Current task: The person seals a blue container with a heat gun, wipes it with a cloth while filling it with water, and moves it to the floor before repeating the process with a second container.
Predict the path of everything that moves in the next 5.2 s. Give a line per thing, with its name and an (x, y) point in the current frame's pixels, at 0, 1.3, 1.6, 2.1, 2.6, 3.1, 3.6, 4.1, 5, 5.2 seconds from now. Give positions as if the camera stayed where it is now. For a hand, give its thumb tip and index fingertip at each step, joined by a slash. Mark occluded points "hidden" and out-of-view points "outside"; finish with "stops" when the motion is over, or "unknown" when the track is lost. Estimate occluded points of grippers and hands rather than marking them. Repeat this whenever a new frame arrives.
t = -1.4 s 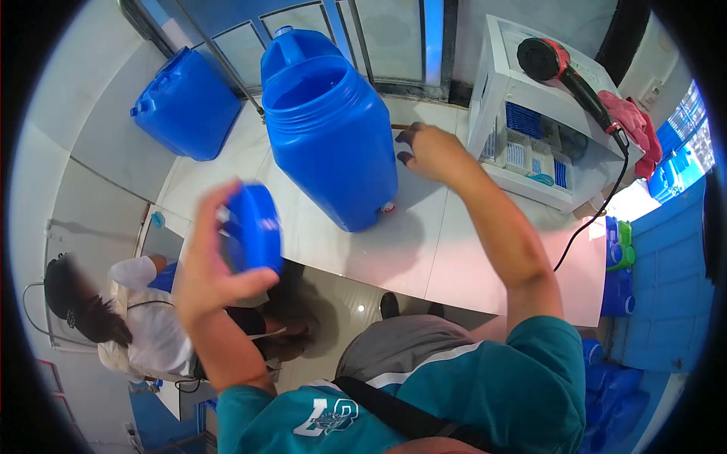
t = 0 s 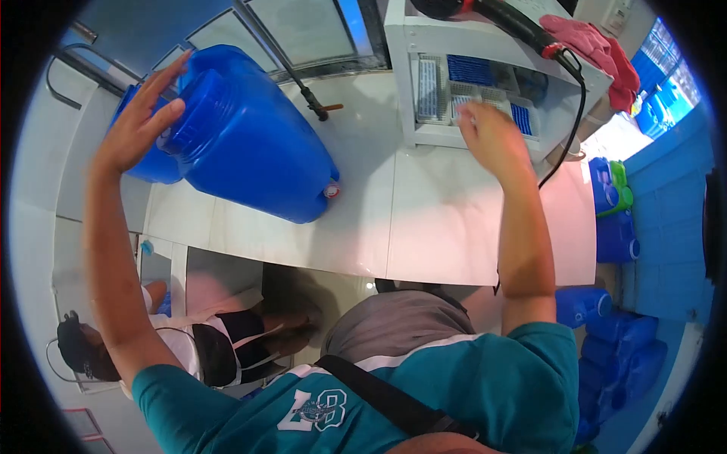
large printed shrink seal band: hidden (432, 83) (366, 201) (216, 155) (183, 95) (185, 137) (217, 118) (207, 122) stops
red and black heat gun: (483, 9) (483, 9) (483, 9) (483, 9) (483, 9) (483, 9) outside outside (495, 115) (475, 144)
left hand: (182, 105)/(185, 55) (330, 166)/(352, 103) (379, 187)/(392, 116) (195, 213)/(194, 165) (152, 116)/(158, 104) (157, 178)/(151, 127) (213, 138)/(220, 58) (212, 87)/(198, 56) (200, 129)/(210, 49) (195, 148)/(212, 53)
right hand: (462, 119)/(463, 110) (455, 91)/(451, 85) (403, 153)/(389, 141) (267, 89)/(259, 81) (204, 58)/(216, 65) (204, 86)/(197, 75) outside (475, 15)/(490, 4) (486, 205)/(471, 141) (474, 234)/(465, 174)

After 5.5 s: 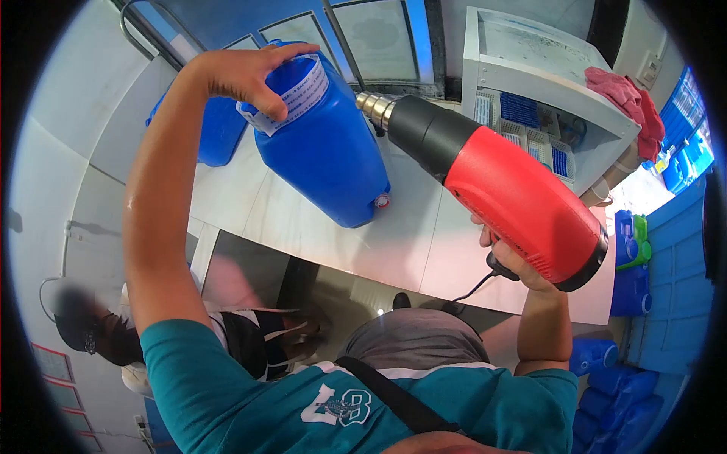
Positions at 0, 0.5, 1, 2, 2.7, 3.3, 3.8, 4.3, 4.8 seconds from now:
large printed shrink seal band: (294, 104) (292, 104) (292, 103) (288, 108) (283, 108) (282, 107) (282, 108) (276, 111) (291, 99)
red and black heat gun: (500, 187) (474, 187) (455, 189) (458, 184) (456, 189) (454, 191) (453, 186) (436, 200) (445, 203)
left hand: (280, 122)/(313, 47) (279, 121)/(313, 49) (277, 119)/(316, 50) (302, 96)/(291, 45) (310, 77)/(285, 46) (305, 76)/(281, 44) (307, 78)/(280, 57) (306, 88)/(306, 46) (297, 46)/(300, 22)
right hand: (495, 238)/(493, 207) (467, 235)/(470, 215) (454, 233)/(465, 195) (451, 229)/(455, 193) (448, 235)/(454, 195) (451, 241)/(455, 206) (453, 243)/(453, 203) (458, 252)/(458, 204) (456, 233)/(457, 201)

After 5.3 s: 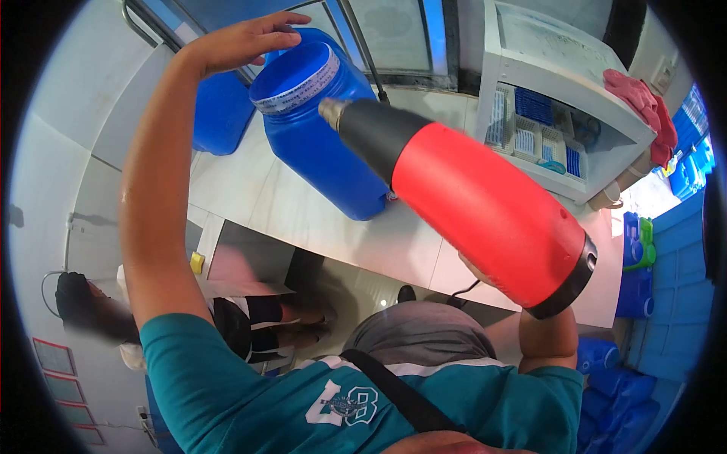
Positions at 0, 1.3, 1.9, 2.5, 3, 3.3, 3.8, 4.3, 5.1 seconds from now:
blue water jug with spigot: (326, 138) (326, 138) (326, 138) (326, 138) (334, 127) (328, 122) (329, 120) (325, 134) (404, 321)
large round blue lid: (293, 75) (293, 75) (293, 75) (293, 75) (298, 73) (293, 70) (288, 68) (297, 78) (468, 410)
large printed shrink seal band: (300, 92) (300, 92) (300, 92) (300, 92) (316, 83) (308, 84) (302, 82) (293, 86) (422, 367)
red and black heat gun: (463, 196) (542, 182) (512, 139) (595, 53) (552, 35) (546, 39) stops
left hand: (298, 40)/(303, 17) (293, 127)/(290, 51) (312, 16)/(361, 30) (321, 61)/(304, 31) (306, 104)/(272, 35) (268, 91)/(248, 28) (289, 115)/(275, 29) (285, 46)/(294, 21) (314, 321)/(351, 298)
right hand: (287, 93)/(273, 54) (530, 240)/(523, 208) (515, 195)/(503, 170) (612, 89)/(587, 76) (560, 53)/(572, 40) (496, 7)/outside (422, 136)/(427, 118) (379, 191)/(380, 177) (499, 325)/(479, 311)

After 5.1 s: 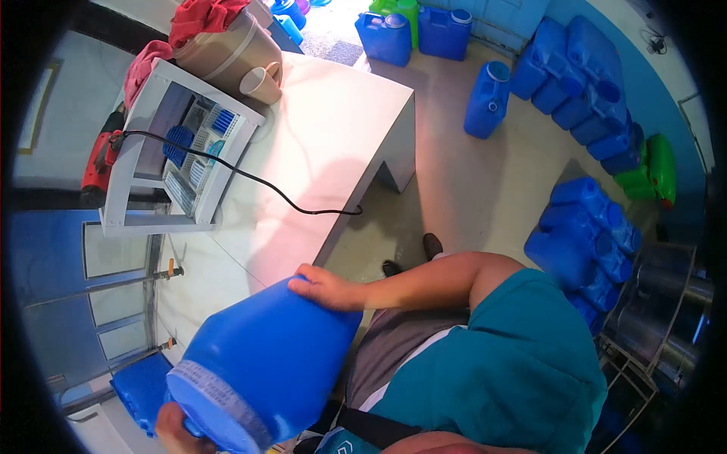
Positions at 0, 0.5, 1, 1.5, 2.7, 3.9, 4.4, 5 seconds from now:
blue water jug with spigot: (267, 361) (391, 294) (464, 219) (531, 139) (531, 139) (531, 139) (531, 139) (537, 131)
large round blue lid: (214, 411) (430, 268) (493, 193) (555, 113) stops
large printed shrink seal band: (225, 400) (424, 256) hidden hidden hidden hidden hidden (548, 107)
blue water jug with light blue lid: (487, 100) (487, 100) (487, 100) (487, 100) (487, 100) (455, 55) (466, 49) (466, 49)
left hand: (197, 426)/(184, 407) (395, 314)/(381, 299) (481, 219)/(469, 213) (511, 134)/(506, 129) (504, 56)/(500, 61) (450, 46)/(449, 46) (508, 62)/(506, 64) (551, 129)/(547, 130)
right hand: (289, 286)/(295, 285) (473, 228)/(468, 220) (580, 306)/(582, 307) (555, 267)/(554, 269) (473, 108)/(473, 117) (365, 98)/(362, 104) (388, 89)/(385, 94) (410, 116)/(406, 120)

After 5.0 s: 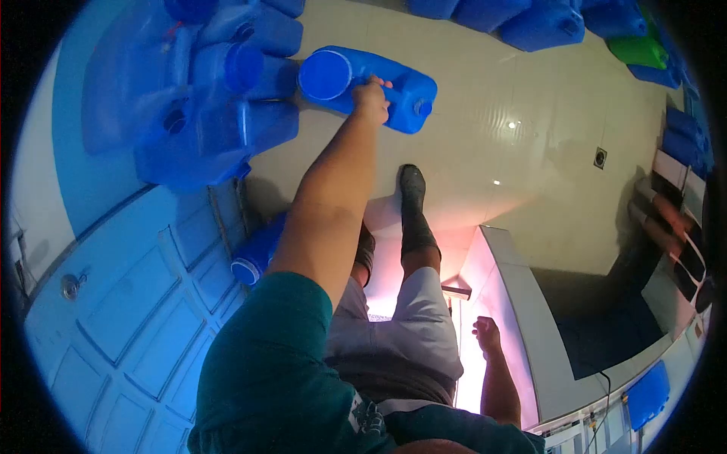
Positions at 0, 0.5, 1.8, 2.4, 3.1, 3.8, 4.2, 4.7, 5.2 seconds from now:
blue water jug with spigot: (371, 90) (334, 164) (258, 197) stops
large round blue lid: (325, 75) (353, 168) (222, 192) stops
blue water jug with dark blue lid: (542, 25) (542, 25) (542, 25) (542, 25) (535, 9) (666, 137) hidden hidden (632, 441)
left hand: (373, 75)/(377, 81) (325, 181)/(320, 170) (224, 276)/(220, 261) (577, 87)/(555, 63) (572, 2)/outside unknown
right hand: (477, 322)/(477, 317) (475, 318)/(477, 313) (475, 310)/(479, 304) (626, 251)/(625, 247) (664, 257)/(657, 263) (648, 41)/(644, 38) (586, 9)/(580, 6) (619, 415)/(607, 416) outside

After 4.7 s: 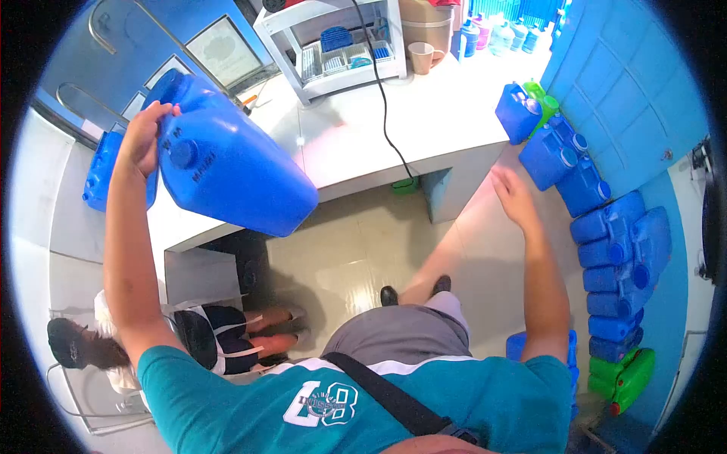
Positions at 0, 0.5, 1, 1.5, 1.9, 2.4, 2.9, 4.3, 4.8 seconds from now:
blue water jug with dark blue lid: (227, 159) (215, 115) (216, 84) (194, 81) stops
small printed shrink seal: hidden hidden hidden (377, 39) (283, 63) (263, 70) (248, 75) (236, 80) (174, 104)
left hand: (167, 105)/(172, 104) (154, 81)/(149, 91) (184, 109)/(157, 104) (184, 96)/(152, 101) (274, 69)/(282, 65) (260, 76)/(262, 72) (239, 80)/(239, 65) (232, 83)/(227, 82) (171, 104)/(167, 101)
right hand: (496, 182)/(495, 174) (370, 52)/(370, 51) (355, 59)/(356, 57) (380, 39)/(381, 36) (295, 58)/(285, 53) (268, 65)/(267, 63) (251, 72)/(258, 76) (237, 72)/(246, 74) (236, 32)/(243, 19)

